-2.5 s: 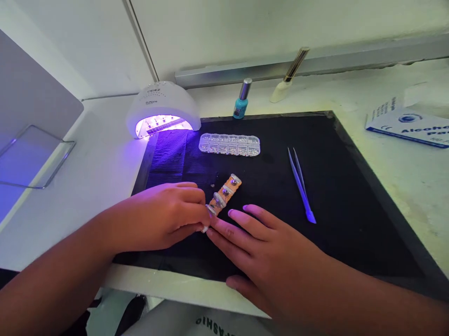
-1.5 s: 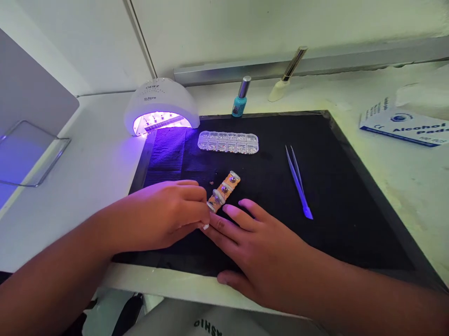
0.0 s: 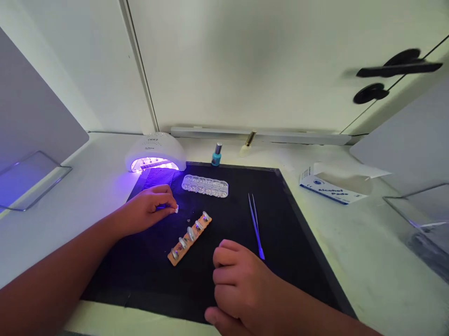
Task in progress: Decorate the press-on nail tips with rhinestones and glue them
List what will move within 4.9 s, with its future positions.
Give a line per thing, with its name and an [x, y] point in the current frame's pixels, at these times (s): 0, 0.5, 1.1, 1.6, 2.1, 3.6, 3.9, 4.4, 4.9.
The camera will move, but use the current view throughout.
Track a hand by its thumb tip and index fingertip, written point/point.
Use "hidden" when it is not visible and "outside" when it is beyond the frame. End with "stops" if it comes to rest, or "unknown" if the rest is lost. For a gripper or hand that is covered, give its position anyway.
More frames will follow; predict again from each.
small white alcohol pad: [176, 209] hidden hidden [204, 163] stops
left hand: [175, 205]/[176, 211] [208, 172]/[205, 166] [200, 150]/[196, 144] [159, 225]/[180, 218] [177, 277]/[173, 240] [174, 252]/[167, 248] stops
right hand: [203, 310]/[234, 313] [204, 308]/[227, 310] [205, 272]/[226, 278] [214, 227]/[214, 212] [211, 239]/[204, 215] [200, 225]/[206, 229] stops

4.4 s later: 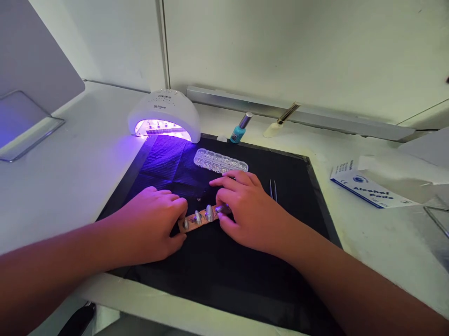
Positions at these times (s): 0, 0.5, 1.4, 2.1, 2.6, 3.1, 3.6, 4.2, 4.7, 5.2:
wooden stand with nail tips: [204, 217] [204, 216] [205, 215] [215, 216] [218, 220] stops
blue tweezers: [274, 192] [274, 192] [274, 192] [274, 192] [274, 192] [274, 192] [284, 203] [397, 196] [381, 181] [427, 193]
clear rhinestone box: [221, 162] [221, 162] [221, 162] [221, 162] [221, 162] [221, 162] [221, 162] [221, 162] [223, 165] [237, 184]
left hand: [181, 232]/[174, 228] [181, 232]/[176, 227] [179, 227]/[173, 223] [182, 217]/[189, 210] [187, 213]/[196, 204] [184, 199]/[195, 191] [183, 172]/[188, 167] [193, 175]/[194, 177] [202, 171]/[221, 150] [212, 188]/[216, 178]
right hand: [218, 210]/[219, 213] [216, 208]/[219, 210] [220, 213]/[219, 211] [252, 201]/[239, 163] [299, 208]/[287, 212] [281, 206]/[262, 202] [281, 201]/[275, 184] [344, 184]/[326, 171] [357, 172]/[338, 174] [390, 185]/[360, 175]

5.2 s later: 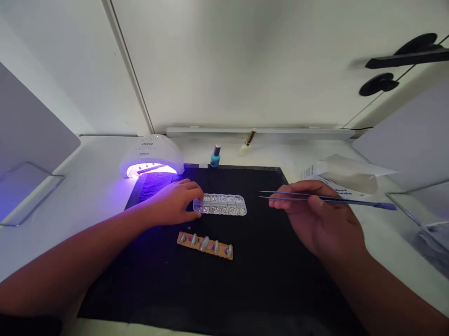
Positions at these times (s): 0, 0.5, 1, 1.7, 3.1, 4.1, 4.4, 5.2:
blue tweezers: [326, 200] [273, 206] [265, 206] [259, 197] [260, 196] [261, 202] [254, 201] [243, 210]
clear rhinestone box: [220, 204] [228, 216] [228, 218] [228, 219] [221, 213] [224, 209] [225, 210] [222, 208]
left hand: [198, 213]/[200, 203] [208, 223]/[211, 217] [207, 224]/[210, 212] [211, 213]/[204, 211] [205, 207]/[214, 191] [205, 216]/[204, 212] [206, 216]/[203, 213] [206, 203]/[210, 207]
right hand: [310, 195]/[294, 189] [248, 210]/[245, 212] [239, 209]/[234, 216] [244, 198]/[239, 200] [237, 198]/[232, 200] [236, 208]/[231, 208] [231, 209]/[225, 213] [213, 213]/[212, 216]

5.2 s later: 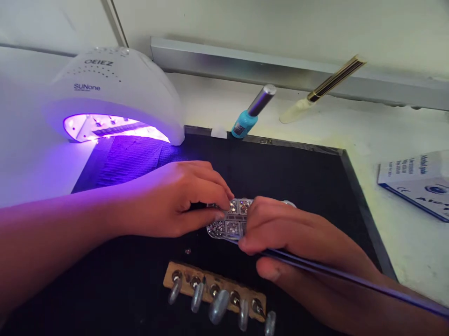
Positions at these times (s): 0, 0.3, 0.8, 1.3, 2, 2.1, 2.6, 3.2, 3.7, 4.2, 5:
blue tweezers: [337, 273] [325, 272] [321, 268] [318, 271] [315, 269] [315, 269] [314, 268] [314, 263] [321, 265] [372, 296] hidden
left hand: [223, 211]/[229, 218] [225, 212]/[229, 217] [225, 212]/[227, 216] [226, 212]/[228, 218] [226, 211]/[228, 218] [225, 212]/[228, 217] [224, 211]/[228, 216] [224, 212]/[228, 215] [223, 213]/[226, 215] [222, 214]/[228, 215] outside/[230, 305]
right hand: [252, 264]/[244, 260] [261, 274]/[237, 250] [249, 258]/[243, 248] [243, 259]/[236, 247] [241, 258]/[235, 246] [244, 255]/[237, 246] [241, 256]/[234, 243] [244, 252]/[237, 243] [262, 261]/[245, 246] [288, 282]/[262, 267] unknown

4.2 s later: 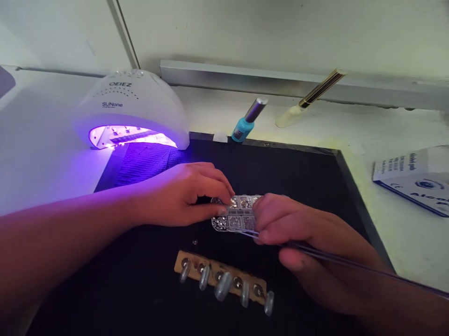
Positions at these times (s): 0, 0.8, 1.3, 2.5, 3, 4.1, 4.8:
blue tweezers: [340, 260] hidden hidden outside outside [395, 312] [401, 313]
left hand: [225, 209]/[231, 210] [191, 324]/[233, 283] [211, 278]/[237, 263] [216, 274]/[238, 263] [211, 302]/[241, 270] [204, 312]/[232, 297] [204, 307]/[227, 294]

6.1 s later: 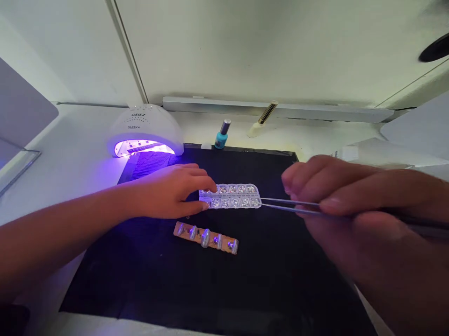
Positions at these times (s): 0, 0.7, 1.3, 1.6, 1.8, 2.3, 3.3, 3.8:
blue tweezers: [372, 217] [257, 200] [249, 202] [248, 203] [247, 202] [246, 201] [244, 186] [309, 220]
left hand: [205, 201]/[213, 195] [208, 189]/[210, 193] [209, 189]/[211, 194] [208, 188]/[213, 194] [209, 188]/[212, 195] [208, 188]/[210, 195] [207, 188]/[211, 194] [205, 189]/[211, 186]
right hand: [351, 210]/[333, 210] [222, 201]/[221, 204] [221, 201]/[221, 206] [220, 203]/[221, 208] [219, 203]/[218, 206] [219, 203]/[219, 206] [227, 191]/[225, 198] [253, 214]/[246, 225]

